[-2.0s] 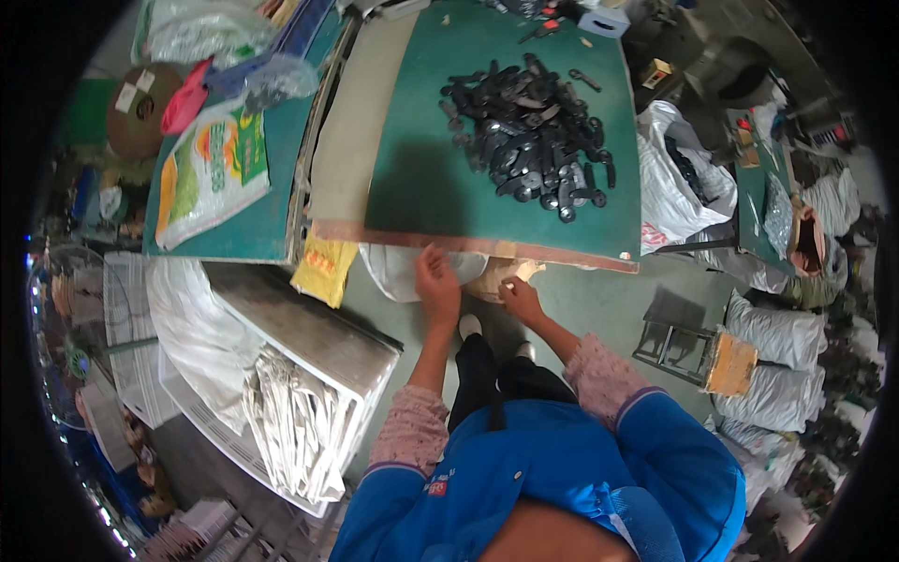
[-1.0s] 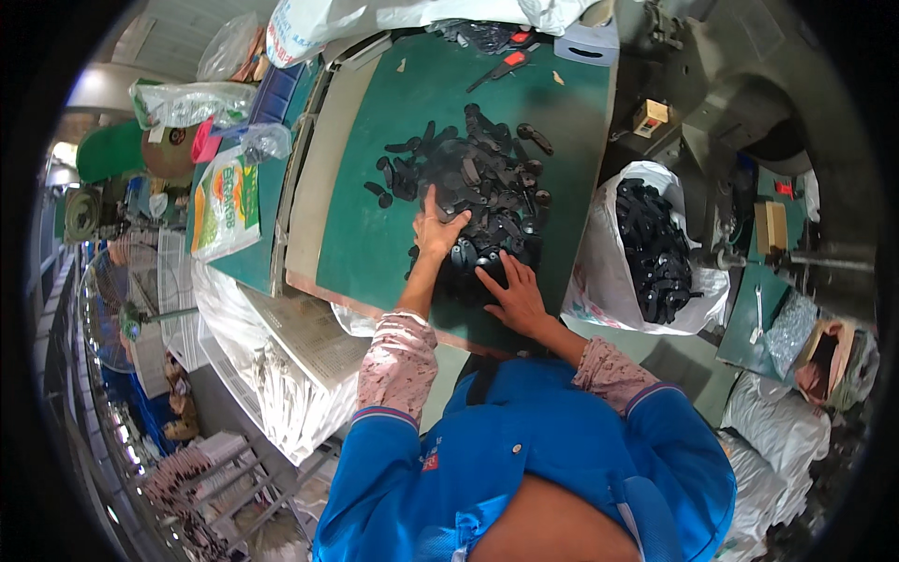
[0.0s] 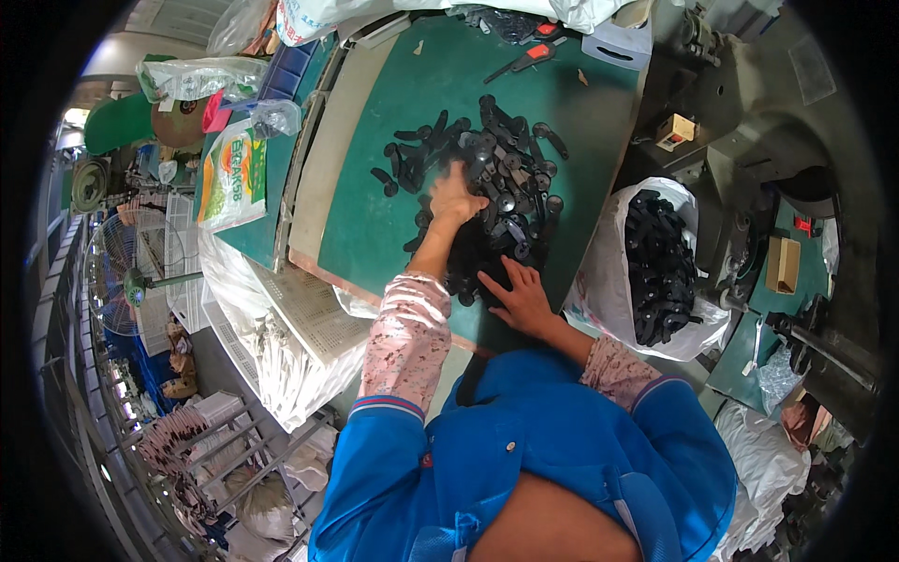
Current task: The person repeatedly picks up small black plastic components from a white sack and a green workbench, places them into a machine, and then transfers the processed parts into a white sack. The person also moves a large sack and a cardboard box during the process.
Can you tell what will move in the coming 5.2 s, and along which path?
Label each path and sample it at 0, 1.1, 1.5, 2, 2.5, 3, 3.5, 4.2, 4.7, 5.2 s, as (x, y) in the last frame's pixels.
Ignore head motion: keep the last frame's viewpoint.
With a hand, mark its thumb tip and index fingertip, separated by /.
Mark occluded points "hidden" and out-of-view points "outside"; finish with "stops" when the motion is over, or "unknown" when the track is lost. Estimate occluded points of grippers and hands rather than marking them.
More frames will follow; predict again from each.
handful of black plastic parts: (452, 166) (417, 215) (481, 282) (646, 367) (654, 381) (645, 347) (651, 334) (671, 347) (659, 340) (657, 327)
left hand: (486, 206)/(461, 166) (438, 223)/(423, 206) (491, 272)/(489, 265) (657, 330)/(656, 343) (666, 354)/(666, 351) (656, 333)/(658, 323) (663, 330)/(671, 316) (672, 347)/(677, 329) (671, 333)/(679, 312) (665, 318)/(671, 307)
right hand: (498, 309)/(482, 275) (476, 263)/(486, 246) (560, 310)/(567, 304) (653, 409)/(650, 402) (676, 396)/(678, 390) (740, 321)/(743, 302) (739, 294)/(733, 272) (698, 355)/(702, 339) (753, 297)/(748, 279) (675, 339)/(675, 325)

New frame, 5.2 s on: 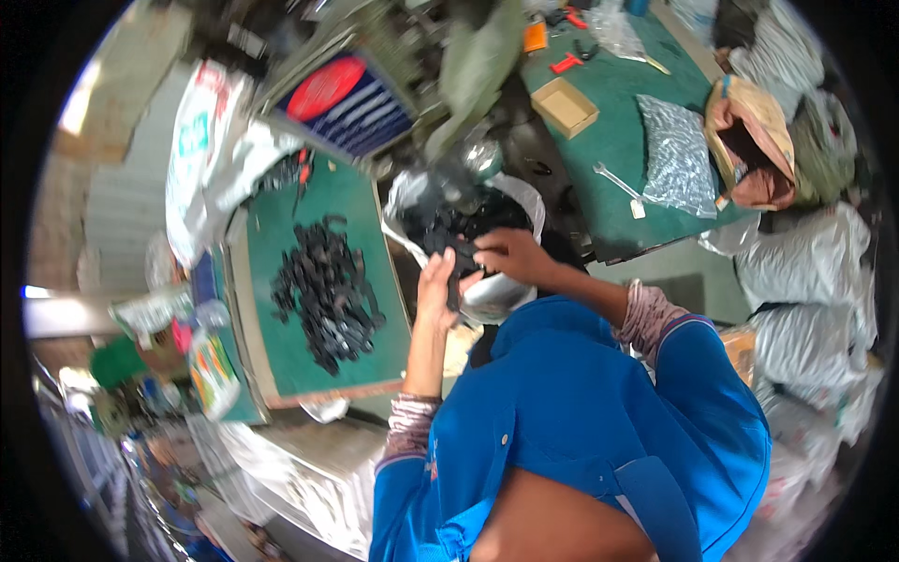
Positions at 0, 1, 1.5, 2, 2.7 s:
handful of black plastic parts: (457, 263) (476, 254) hidden hidden hidden
left hand: (450, 251)/(459, 240) (477, 257)/(472, 238) (437, 267)/(412, 264) (384, 324)/(374, 319) (350, 343)/(337, 339)
right hand: (479, 256)/(476, 247) (482, 236)/(467, 226) (451, 167)/(445, 164) (480, 182)/(480, 174) (675, 197)/(669, 200)

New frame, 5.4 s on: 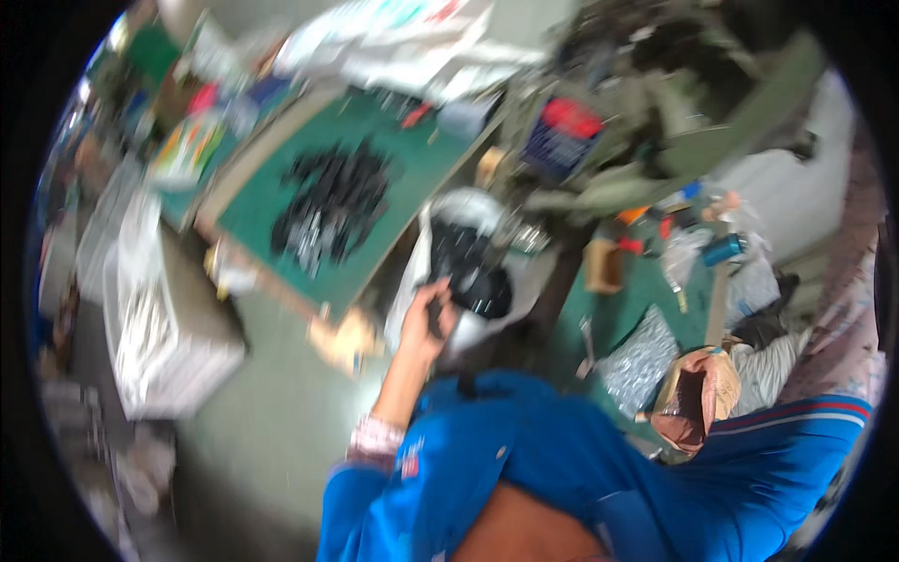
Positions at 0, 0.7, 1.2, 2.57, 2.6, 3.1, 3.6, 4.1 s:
black plastic strap piece: (435, 312) (452, 329) (482, 326) (569, 345) (574, 342) (501, 285) (511, 249) (516, 227)
left hand: (416, 290)/(423, 293) (459, 303)/(471, 303) (481, 301)/(490, 301) (577, 347)/(576, 351) (577, 345)/(576, 349) (489, 279)/(494, 270) (504, 247)/(509, 239) (511, 218)/(517, 220)
right hand: (774, 80)/(760, 73) (688, 376)/(679, 371) (690, 284)/(678, 282) (619, 361)/(612, 354) (602, 349)/(595, 340) (514, 279)/(500, 269) (519, 256)/(523, 240) (528, 229)/(522, 228)

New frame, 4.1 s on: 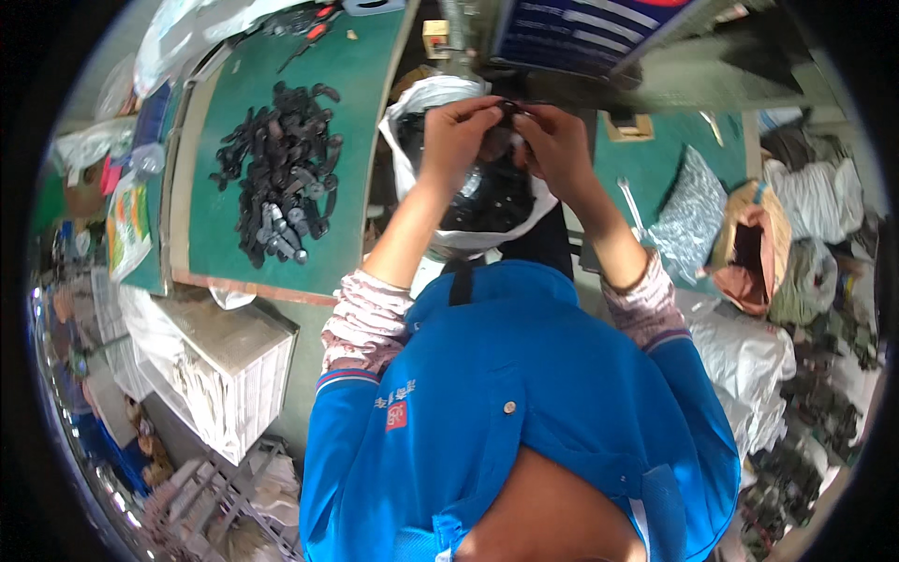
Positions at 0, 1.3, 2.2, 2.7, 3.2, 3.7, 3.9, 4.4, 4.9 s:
handful of black plastic parts: hidden (237, 208) (319, 202) (283, 203) (286, 202) (334, 200) (381, 198) (431, 182) (424, 157)
black plastic strap piece: hidden hidden hidden hidden (303, 111) (381, 173) (438, 180) (499, 149) (494, 109)
left hand: (496, 110)/(504, 107) (244, 204)/(237, 207) (297, 182)/(303, 178) (260, 194)/(267, 187) (261, 197)/(270, 189) (306, 184)/(313, 178) (354, 170)/(359, 165) (410, 150)/(420, 147) (400, 129)/(411, 125)
right hand: (523, 118)/(514, 116) (498, 200)/(494, 185) (314, 158)/(323, 145) (282, 135)/(287, 135) (292, 109)/(298, 104) (372, 155)/(362, 149) (436, 170)/(424, 149) (520, 145)/(514, 125) (511, 111)/(502, 106)

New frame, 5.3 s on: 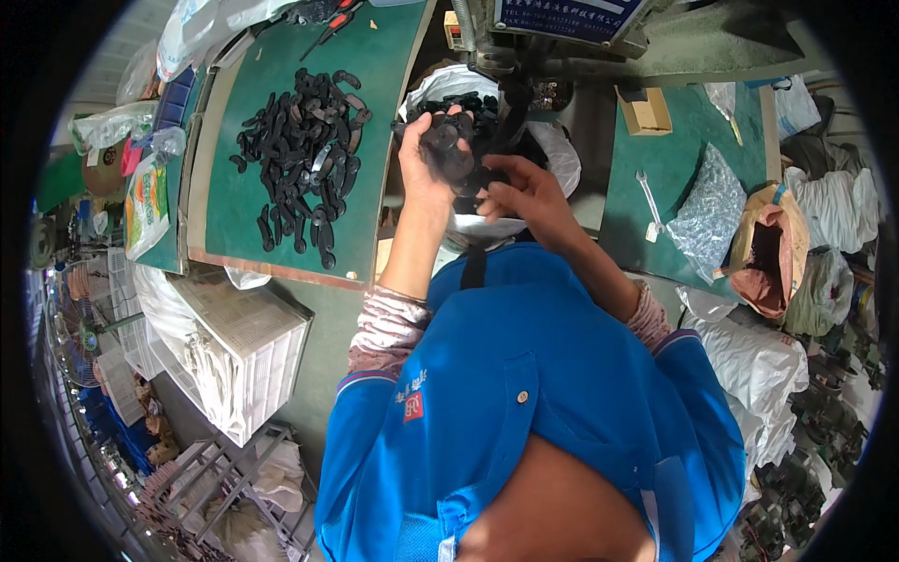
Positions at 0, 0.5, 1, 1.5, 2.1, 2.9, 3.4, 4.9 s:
handful of black plastic parts: (449, 148) (450, 155) (448, 151) (444, 146) (456, 151) (445, 153) (462, 167) (467, 160)
left hand: (420, 115)/(446, 108) (423, 128)/(449, 121) (418, 126)/(445, 121) (413, 119)/(437, 119) (434, 125)/(446, 130) (441, 141)/(442, 128) (461, 149)/(460, 144) (463, 145)/(475, 146)
right hand: (492, 189)/(485, 167) (505, 204)/(487, 179) (517, 162)/(514, 132) (527, 105)/(521, 98) (509, 198)/(507, 182) (527, 93)/(521, 87) (524, 155)/(530, 151) (529, 211)/(523, 175)

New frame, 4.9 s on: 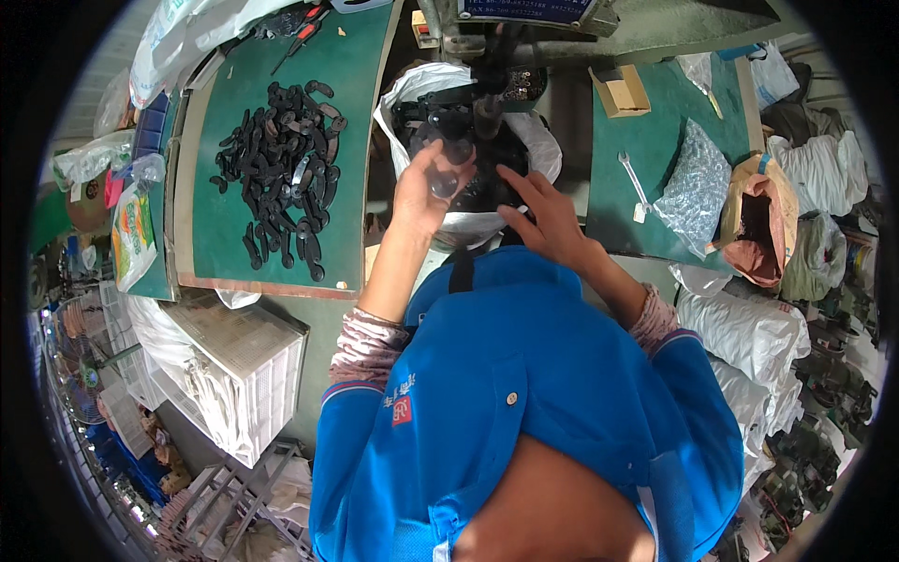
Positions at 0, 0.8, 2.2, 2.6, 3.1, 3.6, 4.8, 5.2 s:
handful of black plastic parts: hidden hidden hidden hidden hidden (224, 157) (367, 222) (420, 195)
black plastic strap piece: hidden hidden (528, 150) (560, 218) (552, 222) (551, 201) (454, 159) (508, 107)
left hand: (441, 142)/(454, 142) (480, 190)/(489, 184) (343, 166)/(313, 157) (301, 118)/(247, 133) (301, 138)/(270, 135) (245, 149)/(231, 153) (358, 185)/(384, 161) (418, 161)/(430, 137)
right hand: (515, 203)/(504, 167) (504, 76)/(502, 86) (530, 158)/(527, 149) (557, 226)/(558, 214) (551, 226)/(549, 217) (549, 206)/(548, 198) (467, 164)/(440, 122) (528, 104)/(517, 86)

